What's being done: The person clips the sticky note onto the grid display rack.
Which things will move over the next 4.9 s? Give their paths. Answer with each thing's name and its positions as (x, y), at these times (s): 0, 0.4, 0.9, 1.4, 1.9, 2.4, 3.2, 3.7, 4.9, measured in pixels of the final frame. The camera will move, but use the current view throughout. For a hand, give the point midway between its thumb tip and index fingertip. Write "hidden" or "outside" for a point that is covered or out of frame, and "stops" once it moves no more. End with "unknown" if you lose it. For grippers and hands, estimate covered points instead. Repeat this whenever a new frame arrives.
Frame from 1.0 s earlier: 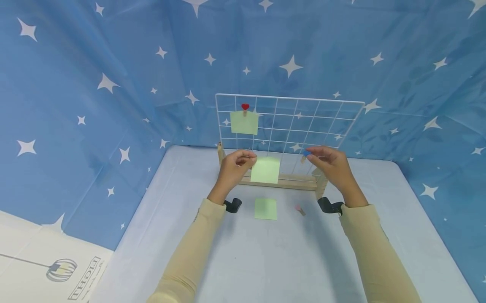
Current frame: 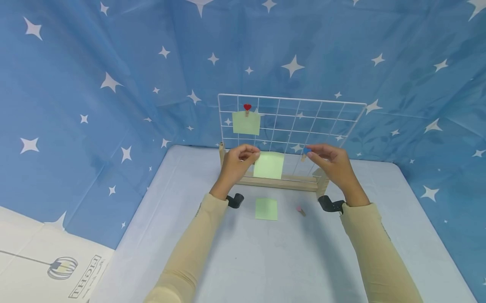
light green sticky note: (269, 165) (270, 162) (271, 162) (272, 160) (273, 157) (273, 153) (278, 148) (279, 143) (282, 134)
blue heart wooden clip: (305, 154) (304, 152) (305, 148) (304, 145) (303, 142) (302, 140) (304, 134) (303, 130) (300, 124)
left hand: (263, 153) (264, 150) (266, 150) (266, 147) (268, 144) (268, 141) (271, 135) (273, 129) (276, 122)
right hand: (311, 151) (311, 149) (311, 144) (310, 142) (311, 139) (310, 137) (311, 131) (311, 126) (308, 121)

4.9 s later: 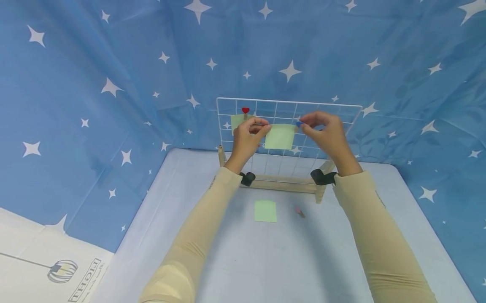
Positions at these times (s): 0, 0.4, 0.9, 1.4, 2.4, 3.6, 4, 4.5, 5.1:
blue heart wooden clip: (298, 126) (296, 126) (294, 120) (288, 114) (284, 115) stops
left hand: (274, 125) (273, 123) (274, 120) (274, 119) (272, 121) (273, 140) (273, 146) (275, 151) (276, 160)
right hand: (305, 123) (303, 123) (303, 117) (297, 111) (300, 114) (301, 140) (302, 147) (305, 153) (306, 163)

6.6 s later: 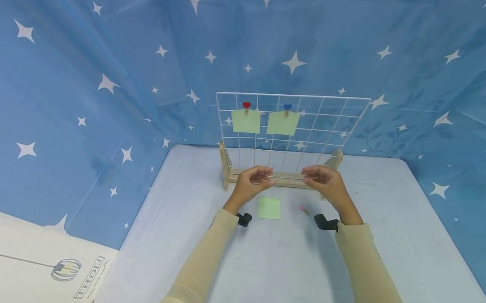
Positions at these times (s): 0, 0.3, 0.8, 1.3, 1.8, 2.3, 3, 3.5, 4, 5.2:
left hand: (276, 178) (275, 181) (275, 186) (274, 190) (271, 191) (270, 192) (268, 195) (269, 197) (268, 201) (264, 201)
right hand: (307, 176) (308, 178) (309, 182) (310, 186) (310, 190) (309, 193) (307, 199) (309, 202) (306, 205) (312, 202)

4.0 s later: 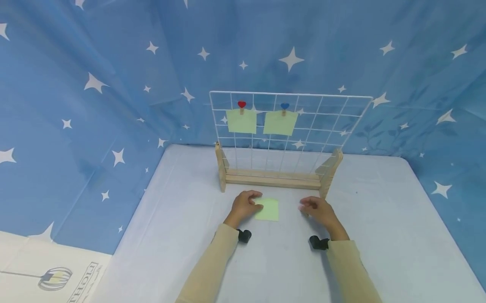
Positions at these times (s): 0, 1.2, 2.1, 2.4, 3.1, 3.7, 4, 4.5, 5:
light green sticky note: (267, 210) (267, 212) (271, 207) (272, 205) (282, 196) (284, 189) (285, 185) (289, 181) (294, 178)
pink heart wooden clip: (303, 209) (307, 206) (313, 198) (315, 194) (319, 184) (322, 179) (324, 177) (328, 174) (331, 170)
left hand: (266, 202) (262, 203) (265, 195) (268, 191) (275, 184) (277, 176) (278, 173) (282, 168) (286, 165)
right hand: (305, 207) (311, 203) (316, 194) (318, 189) (323, 179) (326, 174) (329, 171) (331, 167) (334, 164)

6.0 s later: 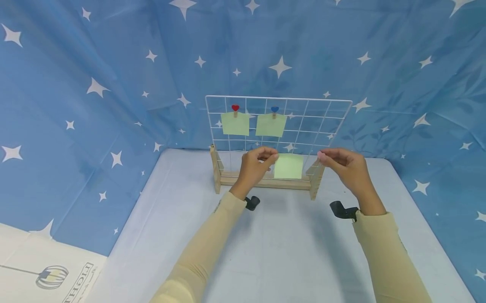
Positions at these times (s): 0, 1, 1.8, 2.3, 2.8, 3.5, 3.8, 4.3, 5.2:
light green sticky note: (289, 167) (295, 155) (297, 149) (299, 149) (301, 148) (304, 143) (305, 141) (305, 135) (310, 131)
pink heart wooden clip: (320, 158) (326, 146) (325, 139) (322, 138) (322, 137) (324, 133) (325, 131) (328, 125) (329, 123)
left hand: (283, 155) (289, 143) (290, 137) (292, 137) (294, 136) (297, 131) (299, 128) (299, 123) (304, 119)
right hand: (325, 154) (329, 141) (331, 135) (329, 134) (329, 134) (331, 130) (332, 127) (334, 121) (334, 119)

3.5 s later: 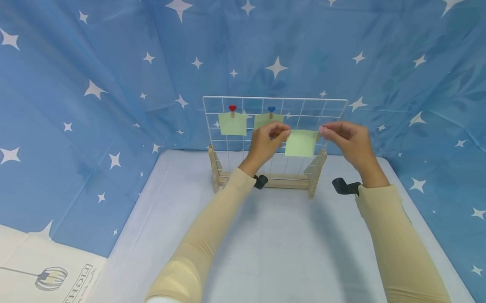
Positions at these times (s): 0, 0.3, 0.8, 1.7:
light green sticky note: (301, 143) (302, 140) (302, 135) (307, 131)
pink heart wooden clip: (320, 133) (321, 130) (325, 125) (326, 123)
left hand: (294, 131) (296, 128) (295, 123) (301, 119)
right hand: (327, 129) (328, 127) (330, 121) (331, 119)

